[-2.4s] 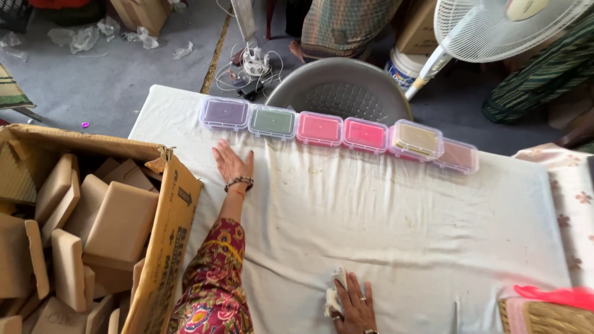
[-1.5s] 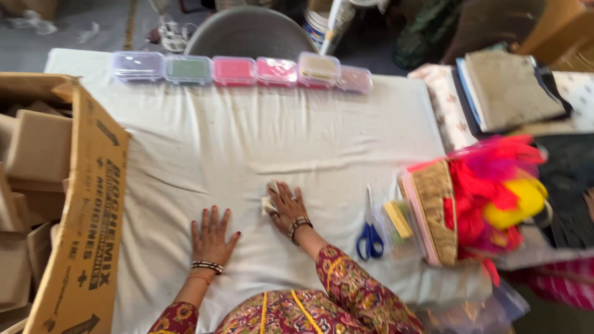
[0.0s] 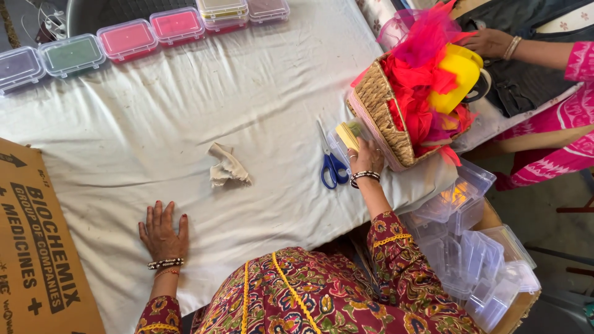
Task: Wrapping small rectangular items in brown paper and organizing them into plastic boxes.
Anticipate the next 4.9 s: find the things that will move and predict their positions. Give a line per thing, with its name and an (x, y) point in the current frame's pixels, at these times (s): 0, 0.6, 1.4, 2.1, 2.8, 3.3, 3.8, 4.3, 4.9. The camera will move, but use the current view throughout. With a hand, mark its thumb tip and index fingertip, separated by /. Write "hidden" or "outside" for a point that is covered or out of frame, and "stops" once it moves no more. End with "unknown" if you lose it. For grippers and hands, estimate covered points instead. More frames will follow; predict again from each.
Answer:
small yellow-gold bundle: (348, 137) (308, 156) (316, 154) stops
right hand: (350, 151)/(359, 137) (311, 168)/(313, 164) (359, 147)/(357, 136) (339, 139)/(338, 137) (339, 141)/(344, 139) (346, 152)/(350, 147) (341, 145)/(343, 140) (317, 153)/(317, 148) (216, 206)/(208, 210)

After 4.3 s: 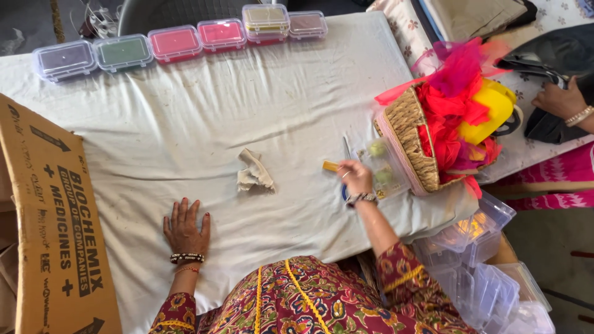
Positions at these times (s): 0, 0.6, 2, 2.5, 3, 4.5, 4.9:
crumpled white rag: (254, 173) (254, 173) (254, 173) (254, 173) (254, 173) (303, 206) (307, 215)
small yellow-gold bundle: (332, 167) (332, 167) (331, 164) (372, 155) (377, 163) stops
left hand: (207, 215)/(197, 201) (204, 216)/(194, 202) (207, 214)/(197, 200) (206, 214)/(196, 201) (206, 216)/(196, 202) (214, 259)/(199, 236) (221, 278)/(209, 254)
right hand: (339, 168)/(339, 164) (253, 205)/(243, 207) (337, 171)/(336, 157) (375, 161)/(385, 148) (321, 166)/(326, 144) (303, 215)/(303, 203) (307, 224)/(309, 211)

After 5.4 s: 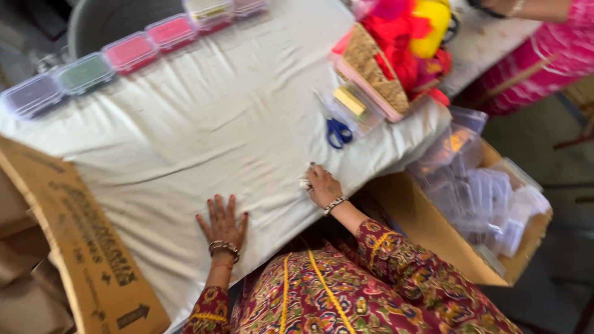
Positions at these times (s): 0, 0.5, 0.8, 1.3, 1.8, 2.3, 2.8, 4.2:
crumpled white rag: (305, 183) (323, 186) (395, 195) (444, 226) (450, 225) (465, 253) (493, 249) (478, 281)
empty clear plastic box: (512, 234) (512, 234) (512, 234) (512, 234) (512, 234) (530, 248) (547, 238) (524, 245)
left hand: (245, 215)/(231, 196) (239, 221)/(226, 203) (231, 217)/(216, 204) (235, 214)/(217, 205) (238, 226)/(217, 214) (232, 218)/(218, 212) unknown
right hand: (309, 188)/(308, 177) (326, 189)/(324, 182) (413, 183)/(405, 186) (457, 214)/(464, 217) (461, 213)/(466, 213) (484, 249)/(485, 257) (525, 238)/(536, 241) (485, 279)/(492, 273)

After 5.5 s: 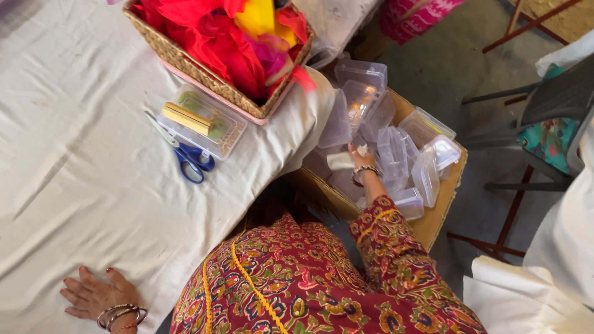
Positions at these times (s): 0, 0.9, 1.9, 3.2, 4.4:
crumpled white rag: (341, 161) (277, 201) (238, 195) (224, 172) (176, 210)
empty clear plastic box: hidden (237, 181) (125, 175) (117, 100) (117, 100)
left hand: (112, 270)/(82, 269) (119, 268)/(87, 266) (149, 205)/(122, 197) outside outside
right hand: (349, 144)/(354, 154) (271, 184)/(264, 181) (225, 192)/(226, 191) (214, 171)/(215, 172) (169, 214)/(168, 208)

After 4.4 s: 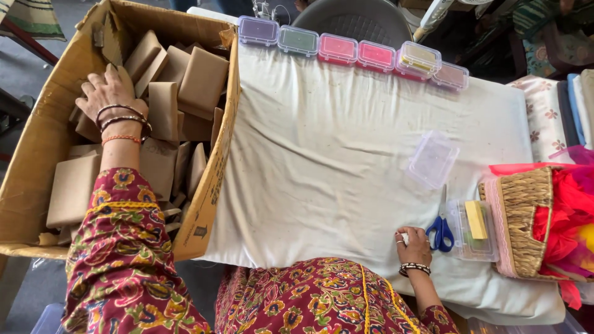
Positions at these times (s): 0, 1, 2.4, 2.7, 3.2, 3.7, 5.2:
bunch of brown paper packets: (118, 83) (123, 53) (250, 167) stops
bunch of brown paper packets: hidden hidden (92, 152) (90, 150) (83, 134) (84, 134) (274, 144)
left hand: (135, 102)/(108, 65) (122, 87)/(116, 39) (144, 186)/(99, 142) (130, 190)/(89, 144) (116, 154)/(92, 123) (90, 156)/(62, 153) (141, 185)/(111, 141)

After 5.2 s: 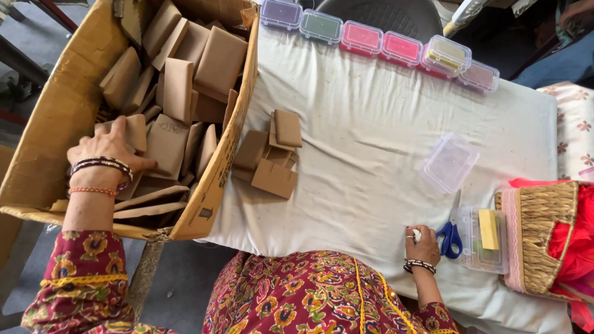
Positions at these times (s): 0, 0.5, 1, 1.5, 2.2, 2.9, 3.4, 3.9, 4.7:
brown paper-wrapped packet: (131, 133) (131, 118) (112, 123) (102, 104) (280, 126) (316, 167) (324, 172) stops
left hand: (153, 165)/(126, 120) (142, 143)/(142, 111) (112, 137)/(87, 122) (98, 121)/(80, 116) (272, 143)/(267, 129) (308, 165)/(296, 158) (287, 154)/(280, 136) (284, 200)/(290, 165) (309, 149)/(299, 122)

